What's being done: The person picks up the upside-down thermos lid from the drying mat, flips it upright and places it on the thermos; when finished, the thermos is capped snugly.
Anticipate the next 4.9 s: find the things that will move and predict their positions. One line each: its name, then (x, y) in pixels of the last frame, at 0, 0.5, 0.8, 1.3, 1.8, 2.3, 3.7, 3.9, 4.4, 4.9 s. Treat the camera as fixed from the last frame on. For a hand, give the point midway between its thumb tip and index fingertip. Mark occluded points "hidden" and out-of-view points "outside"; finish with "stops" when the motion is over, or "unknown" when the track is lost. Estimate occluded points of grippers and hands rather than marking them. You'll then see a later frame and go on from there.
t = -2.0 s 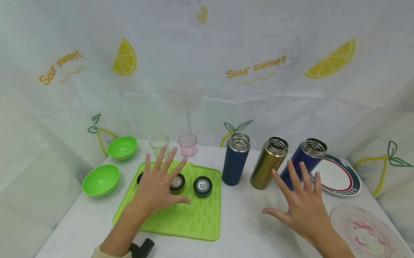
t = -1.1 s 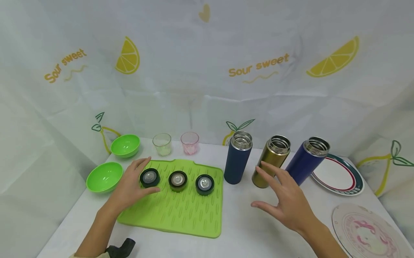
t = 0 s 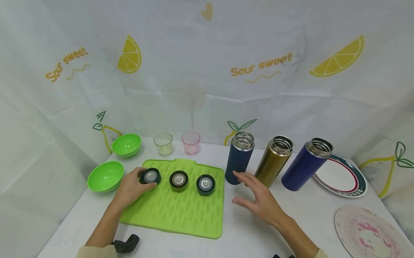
navy thermos lid: (151, 177) (166, 172) (187, 172) (213, 178) (218, 178) (219, 178) (220, 176) (221, 176) (222, 175) (219, 177)
left hand: (154, 177) (171, 172) (193, 173) (219, 179) (224, 180) (222, 175) stops
right hand: (238, 187) (234, 183) (230, 179) (230, 178) (230, 181) (232, 181) (234, 178) (234, 179) (235, 177) (232, 181)

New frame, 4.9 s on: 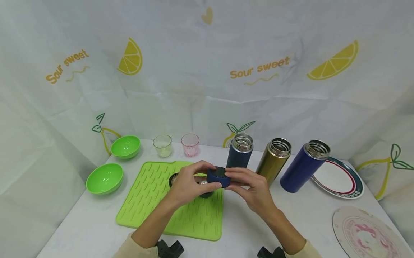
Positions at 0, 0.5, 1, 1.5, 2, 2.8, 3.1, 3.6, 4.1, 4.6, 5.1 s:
navy thermos lid: (219, 177) (217, 178) (216, 178) (209, 176) (208, 176) (207, 169) (202, 162) (200, 150) (208, 153) stops
navy thermos bottle: (239, 158) (239, 158) (239, 158) (239, 158) (239, 158) (237, 161) (233, 163) (229, 172) (230, 176) stops
left hand: (224, 178) (222, 183) (221, 183) (214, 181) (213, 181) (211, 174) (206, 167) (203, 155) (212, 157) stops
right hand: (232, 183) (230, 187) (237, 180) (251, 162) (247, 159) (243, 161) (239, 162) (233, 171) (231, 173) stops

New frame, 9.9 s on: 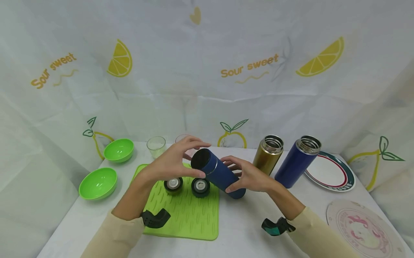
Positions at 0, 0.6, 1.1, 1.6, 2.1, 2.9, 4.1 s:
navy thermos lid: (204, 161) (204, 161) (204, 162) (204, 161) (204, 158) (206, 166) (229, 144)
navy thermos bottle: (225, 178) (225, 178) (225, 177) (225, 178) (225, 176) (227, 181) (229, 164)
left hand: (212, 161) (212, 164) (214, 164) (215, 163) (216, 159) (216, 174) (187, 166)
right hand: (227, 175) (227, 174) (227, 174) (227, 174) (227, 174) (228, 178) (235, 164)

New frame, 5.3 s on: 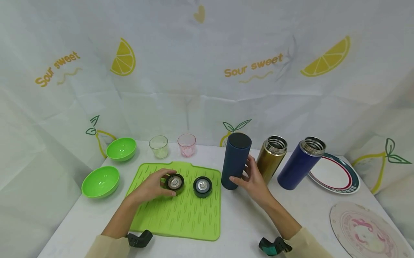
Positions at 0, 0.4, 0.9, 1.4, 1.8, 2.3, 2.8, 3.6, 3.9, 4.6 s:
gold thermos lid: (175, 183) (174, 183) (181, 176) (208, 178) (216, 179) (219, 179) (219, 181) (220, 176) stops
left hand: (181, 183) (181, 184) (187, 178) (214, 179) (221, 182) (221, 176) stops
right hand: (240, 165) (244, 172) (248, 179) (232, 180) (229, 182) (232, 184) (232, 186) (236, 178) stops

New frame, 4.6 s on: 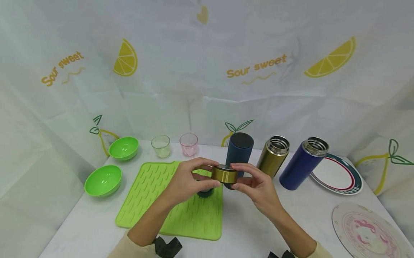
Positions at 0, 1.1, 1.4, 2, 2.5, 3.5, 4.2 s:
gold thermos lid: (224, 174) (221, 179) (212, 176) (200, 175) (198, 176) (205, 170) (256, 169)
gold thermos bottle: (271, 161) (271, 161) (271, 161) (271, 161) (269, 163) (273, 174) (273, 189)
left hand: (224, 176) (225, 184) (217, 182) (203, 181) (202, 181) (209, 177) (257, 177)
right hand: (237, 178) (234, 186) (257, 177) (286, 167) (279, 162) (279, 173) (277, 187)

